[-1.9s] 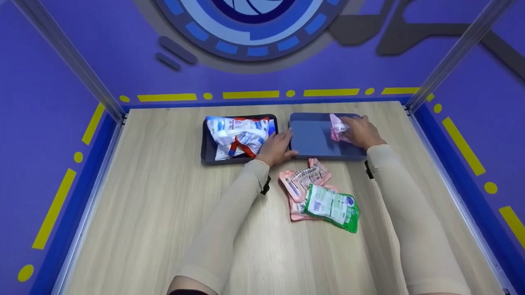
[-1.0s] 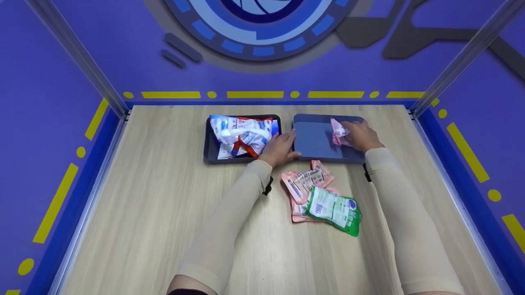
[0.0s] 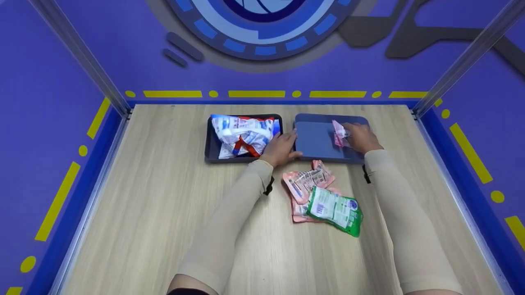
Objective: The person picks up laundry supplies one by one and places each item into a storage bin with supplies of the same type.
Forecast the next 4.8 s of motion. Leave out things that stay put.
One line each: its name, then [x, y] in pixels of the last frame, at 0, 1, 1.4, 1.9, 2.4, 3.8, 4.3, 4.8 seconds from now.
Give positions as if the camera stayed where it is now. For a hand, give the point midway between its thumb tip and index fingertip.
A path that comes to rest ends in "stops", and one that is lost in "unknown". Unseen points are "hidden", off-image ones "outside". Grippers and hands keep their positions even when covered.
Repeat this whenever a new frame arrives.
right hand: [348, 136] [348, 135] [348, 136] [353, 135] [351, 139] [347, 166] [344, 176] [339, 189]

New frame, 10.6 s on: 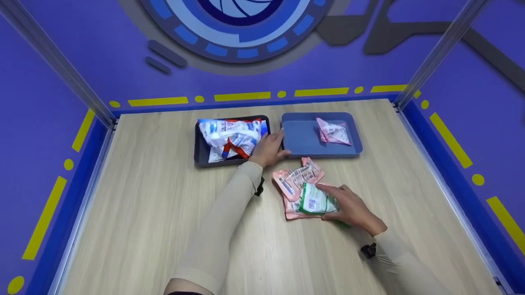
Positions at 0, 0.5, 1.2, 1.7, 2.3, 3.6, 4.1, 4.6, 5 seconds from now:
green and white pouch: [324, 203] [325, 203] [325, 203] [326, 201] [328, 199] [333, 181] [334, 173] [333, 164] [332, 154]
right hand: [321, 204] [322, 204] [322, 203] [322, 203] [323, 200] [330, 182] [331, 174] [331, 165] [329, 155]

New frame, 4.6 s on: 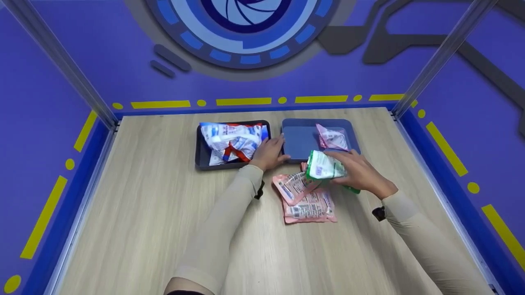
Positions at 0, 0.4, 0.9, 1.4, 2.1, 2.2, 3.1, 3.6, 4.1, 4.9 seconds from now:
green and white pouch: [332, 169] [331, 160] [328, 152] [325, 146] [321, 141] [320, 140] [317, 137] [313, 134] [309, 132] [306, 132]
right hand: [330, 170] [328, 160] [325, 154] [322, 148] [319, 142] [318, 141] [316, 138] [311, 137] [307, 133] [304, 134]

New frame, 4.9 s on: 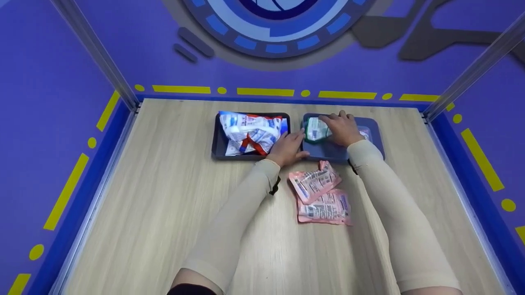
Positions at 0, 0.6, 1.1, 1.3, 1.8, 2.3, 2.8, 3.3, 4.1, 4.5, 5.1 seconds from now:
right hand: [325, 131] [323, 130] [322, 127] [322, 127] [323, 128] [323, 129] [324, 129] [324, 129] [325, 134] [327, 136] [330, 144]

